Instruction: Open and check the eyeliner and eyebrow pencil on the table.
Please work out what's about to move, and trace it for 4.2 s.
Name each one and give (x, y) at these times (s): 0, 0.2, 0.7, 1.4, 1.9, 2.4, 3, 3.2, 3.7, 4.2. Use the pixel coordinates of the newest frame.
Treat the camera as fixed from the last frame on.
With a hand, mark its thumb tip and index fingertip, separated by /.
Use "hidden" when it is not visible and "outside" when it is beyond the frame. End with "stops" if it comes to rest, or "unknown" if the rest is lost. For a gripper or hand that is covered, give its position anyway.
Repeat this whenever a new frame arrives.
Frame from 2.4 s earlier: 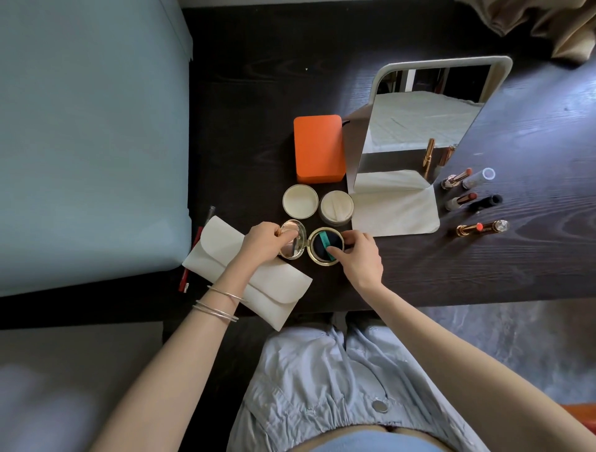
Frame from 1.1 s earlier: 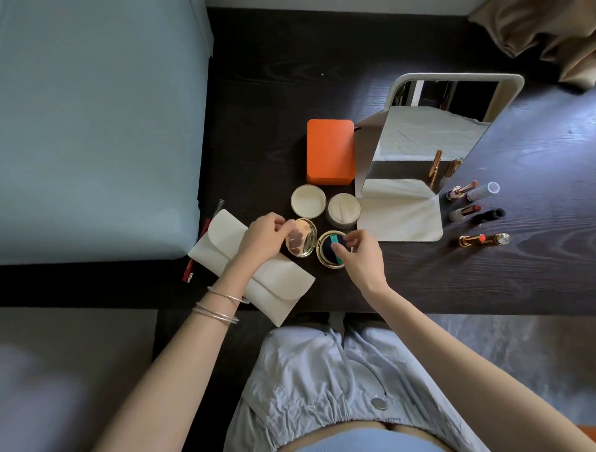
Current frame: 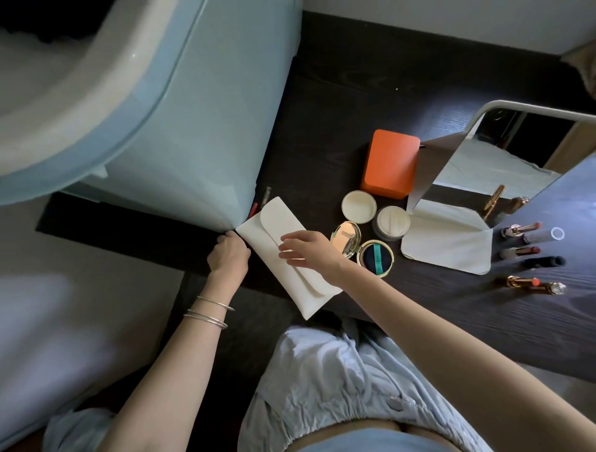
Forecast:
red eyeliner pen: (253, 210) (253, 213) (228, 269) (409, 244) (507, 288) (520, 296) (510, 295) (517, 292) (503, 282) (502, 294)
red eyeliner cap: hidden hidden hidden hidden hidden hidden hidden hidden (467, 245) (458, 271)
left hand: (245, 248)/(228, 239) (240, 251)/(232, 241) (217, 281)/(213, 286) (378, 218)/(378, 216) (473, 257)/(484, 268) (487, 263)/(486, 268) (483, 256)/(497, 267) (481, 251)/(506, 268) (469, 241)/(484, 253) (454, 262)/(475, 274)
right hand: (285, 241)/(280, 241) (284, 245)/(277, 244) (277, 251)/(266, 252) (383, 241)/(382, 244) (467, 271)/(456, 273) (480, 275)/(485, 282) (480, 268)/(462, 272) (485, 262)/(487, 277) (469, 259)/(461, 284) (480, 293)/(482, 288)

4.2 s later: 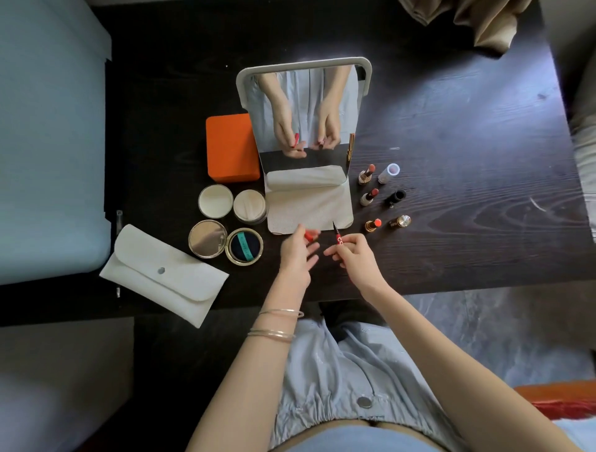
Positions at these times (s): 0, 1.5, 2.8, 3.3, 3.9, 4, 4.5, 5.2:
red eyeliner cap: (310, 236) (337, 241) (330, 236) (374, 244) (428, 224) (427, 223) (421, 221) (419, 223)
left hand: (306, 228)/(323, 234) (332, 232)/(346, 235) (320, 237)/(327, 232) (361, 248)/(365, 244) (428, 248)/(422, 227) (429, 246)/(424, 226) (425, 242)/(422, 226) (411, 251)/(409, 239)
right hand: (339, 248)/(337, 243) (349, 240)/(346, 234) (331, 242)/(331, 235) (368, 248)/(367, 242) (427, 226)/(425, 219) (426, 225)/(424, 218) (421, 224)/(418, 217) (413, 242)/(413, 240)

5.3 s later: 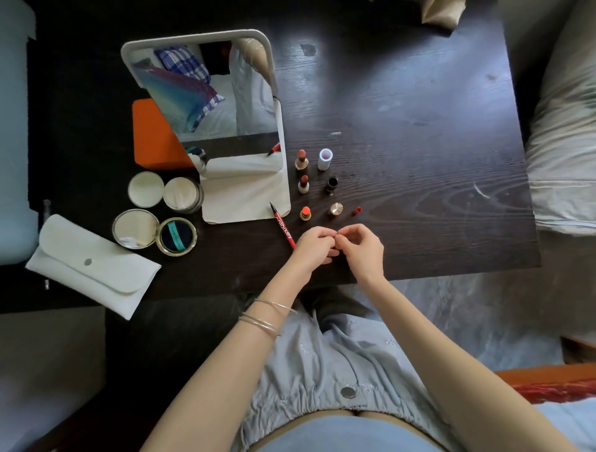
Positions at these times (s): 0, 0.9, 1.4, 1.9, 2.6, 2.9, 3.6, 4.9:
black eyebrow pencil: (47, 240) (47, 240) (47, 240) (55, 251) (17, 291) (4, 325) (59, 308) (199, 265)
left hand: (330, 240)/(336, 232) (82, 255)/(92, 241) (22, 273)/(35, 255) (49, 281)/(38, 277) outside outside (27, 308)/(22, 316) (151, 225)/(163, 227)
right hand: (339, 236)/(338, 233) (108, 254)/(107, 243) (54, 264)/(57, 251) (47, 291)/(51, 276) (20, 296)/(23, 285) (3, 323)/(7, 313) (25, 313)/(15, 318) (149, 233)/(146, 245)

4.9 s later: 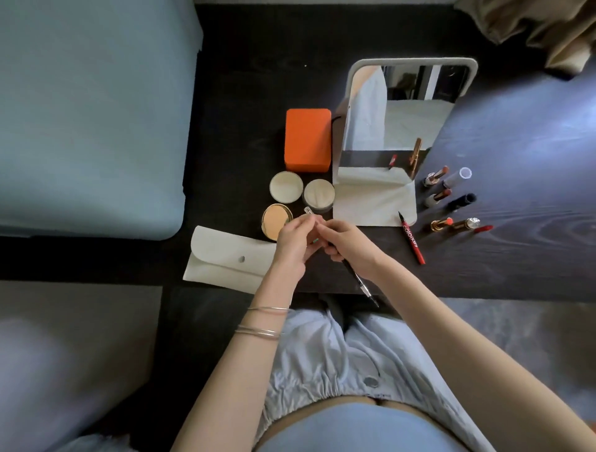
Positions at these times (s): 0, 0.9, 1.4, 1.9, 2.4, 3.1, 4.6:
black eyebrow pencil: (344, 260) (400, 270) (405, 263) (402, 246) stops
clear pencil cap: (309, 212) (337, 207) (388, 230) (390, 225) (391, 233) (390, 231) (507, 232)
left hand: (312, 218)/(323, 221) (343, 207)/(357, 211) (389, 226)/(396, 229) (393, 222)/(399, 223) (399, 235)/(397, 235) (395, 229)/(394, 229) (498, 244)/(487, 233)
right hand: (314, 224)/(312, 234) (378, 248)/(377, 240) (383, 241)/(399, 233) (401, 251)/(404, 245) (406, 250)/(402, 246) (400, 246)/(401, 242) (502, 230)/(500, 229)

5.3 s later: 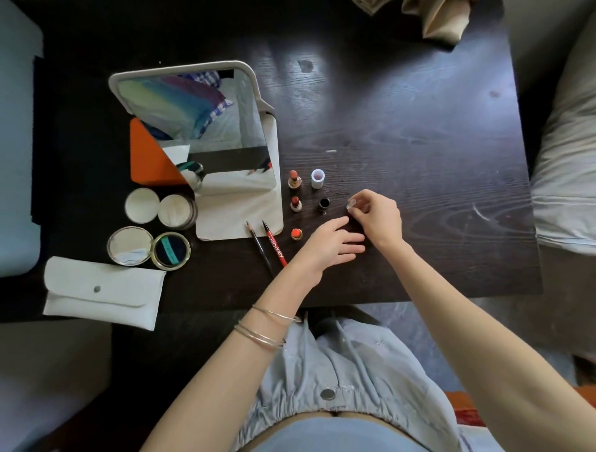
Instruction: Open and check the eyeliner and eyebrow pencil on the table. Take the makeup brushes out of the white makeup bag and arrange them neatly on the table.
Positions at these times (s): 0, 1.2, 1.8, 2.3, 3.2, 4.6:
white makeup bag: (103, 293) (103, 293) (103, 293) (104, 294) (111, 329) (196, 361)
left hand: (349, 235)/(345, 216) (232, 249)/(246, 236) (105, 283)/(113, 263) (109, 294)/(116, 258) (113, 300)/(125, 284) (162, 303)/(171, 296)
right hand: (350, 206)/(351, 205) (253, 242)/(253, 236) (176, 266)/(178, 256) (173, 269)/(178, 254) (153, 299)/(157, 284) (235, 362)/(234, 334)

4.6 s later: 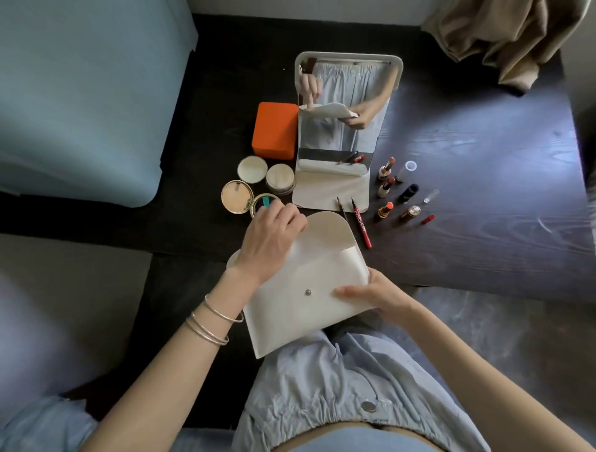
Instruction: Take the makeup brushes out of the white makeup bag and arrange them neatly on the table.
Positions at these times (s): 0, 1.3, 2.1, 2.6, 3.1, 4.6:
white makeup bag: (303, 287) (282, 271) (273, 247) (300, 218) (353, 216) (535, 231)
bunch of pink makeup brushes: hidden (300, 234) (291, 191) (293, 188) (335, 192) (501, 245)
left hand: (286, 230)/(294, 227) (290, 275)/(293, 275) (284, 232)/(292, 225) (318, 201)/(328, 210) (366, 204)/(370, 203) (517, 229)/(507, 233)
right hand: (336, 295)/(329, 279) (317, 253)/(315, 239) (310, 208)/(325, 203) (322, 211)/(323, 206) (374, 211)/(373, 201) (518, 213)/(518, 210)

